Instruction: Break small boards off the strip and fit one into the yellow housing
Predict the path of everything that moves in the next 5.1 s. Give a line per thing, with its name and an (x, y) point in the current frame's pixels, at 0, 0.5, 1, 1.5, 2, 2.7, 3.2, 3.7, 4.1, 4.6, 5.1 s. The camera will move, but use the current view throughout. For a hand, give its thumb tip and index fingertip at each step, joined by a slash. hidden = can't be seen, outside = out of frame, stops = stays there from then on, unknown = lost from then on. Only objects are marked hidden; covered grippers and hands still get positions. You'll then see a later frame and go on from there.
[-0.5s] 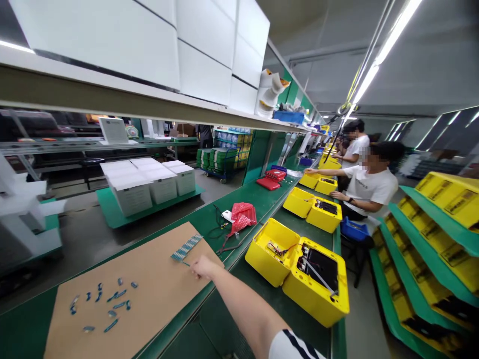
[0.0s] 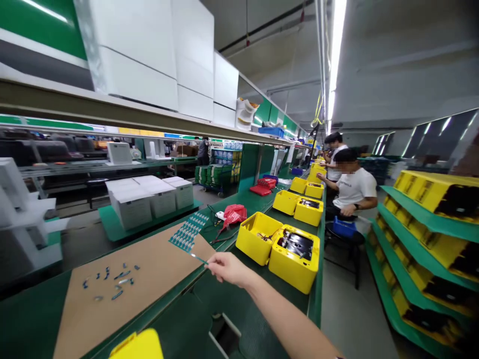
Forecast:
green circuit board strip panel: (189, 231) outside hidden hidden outside hidden hidden hidden hidden hidden hidden

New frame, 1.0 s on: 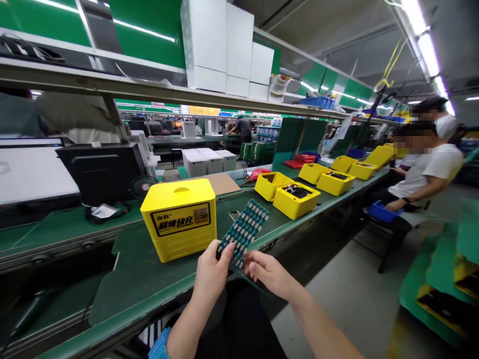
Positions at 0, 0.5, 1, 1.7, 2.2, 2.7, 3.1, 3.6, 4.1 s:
green circuit board strip panel: (243, 232) (244, 235) (234, 242) (228, 242) (226, 243) (222, 243) (222, 240) (223, 240) (220, 233)
left hand: (233, 244)/(227, 257) (226, 238)/(226, 253) (223, 237)/(218, 247) (223, 245)/(221, 248) (221, 248)/(219, 252) (221, 246)/(219, 251) (217, 244)/(216, 256) (221, 244)/(221, 254) (215, 238)/(214, 250)
right hand: (247, 266)/(242, 268) (239, 265)/(239, 269) (255, 231)/(255, 240) (249, 236)/(253, 245) (251, 238)/(251, 248) (239, 240)/(240, 247) (241, 243)/(240, 249) (229, 246)/(230, 254) (232, 245)/(230, 250)

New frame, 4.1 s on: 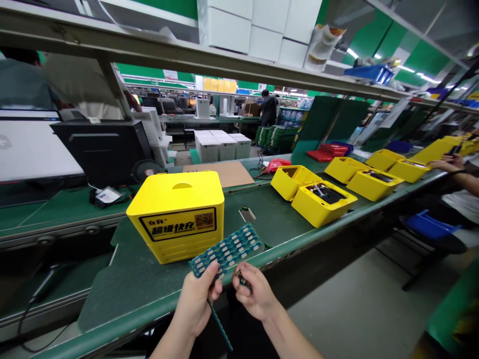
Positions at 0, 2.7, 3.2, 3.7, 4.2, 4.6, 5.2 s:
green circuit board strip panel: (226, 251) (246, 213) (269, 221) (261, 229) (252, 235) stops
left hand: (219, 260)/(217, 273) (234, 216)/(244, 228) (250, 225)/(257, 240) (242, 229)/(246, 247) (247, 237)/(243, 239) stops
right hand: (240, 267)/(237, 272) (267, 179)/(265, 182) (256, 239)/(256, 244) (278, 239)/(276, 236) (275, 232)/(275, 244) (284, 235)/(277, 243) (266, 236)/(266, 244)

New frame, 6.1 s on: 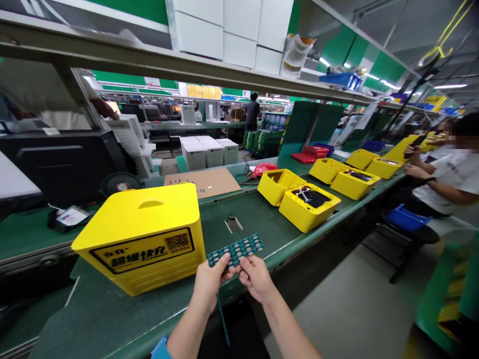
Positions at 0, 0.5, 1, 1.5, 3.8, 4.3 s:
green circuit board strip panel: (235, 250) (234, 248) (239, 252) (242, 247) (232, 235) (236, 254)
left hand: (231, 254)/(230, 258) (229, 251)/(230, 258) (226, 248)/(228, 260) (225, 245)/(228, 260) (217, 241)/(229, 252) (218, 258)/(227, 267)
right hand: (241, 257)/(240, 264) (242, 260)/(237, 263) (234, 263)/(234, 269) (236, 266)/(231, 265) (253, 201)/(248, 204) (255, 246)/(255, 253)

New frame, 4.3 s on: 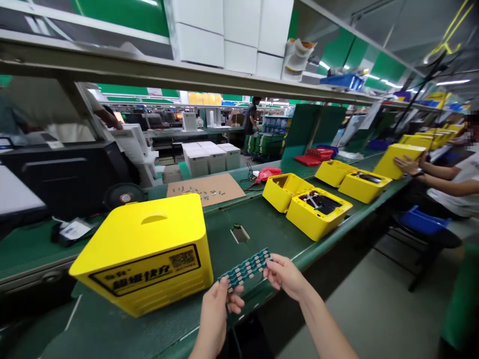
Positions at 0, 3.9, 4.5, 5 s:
yellow plastic housing with black label: (146, 254) (187, 267) (151, 281) (151, 281)
green circuit board strip panel: (245, 270) (220, 185) stops
small green circuit board: hidden (201, 210) (130, 257) (88, 288)
left hand: (226, 275)/(236, 284) (132, 232)/(139, 228) (120, 275)/(127, 256) (82, 296)/(92, 291)
right hand: (265, 260)/(265, 268) (199, 207)/(196, 205) (140, 262)/(123, 230) (126, 244)/(123, 235)

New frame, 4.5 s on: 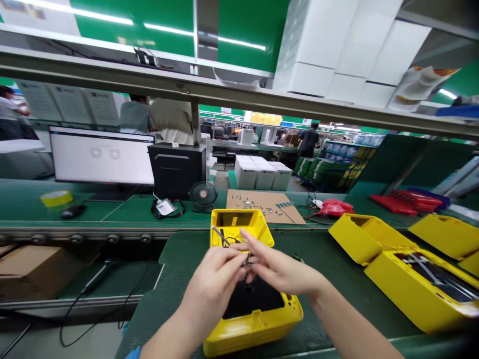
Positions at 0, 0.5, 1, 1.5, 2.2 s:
small green circuit board: (247, 258) (204, 268) (200, 261) (204, 263) (206, 262)
left hand: (238, 272)/(249, 257) (202, 274)/(205, 272) (201, 264)/(203, 261) (206, 265)/(205, 261) (205, 264)/(206, 260)
right hand: (253, 267)/(242, 231) (222, 240)/(219, 230) (210, 257)/(208, 260) (211, 264)/(210, 269) (212, 263)/(211, 267)

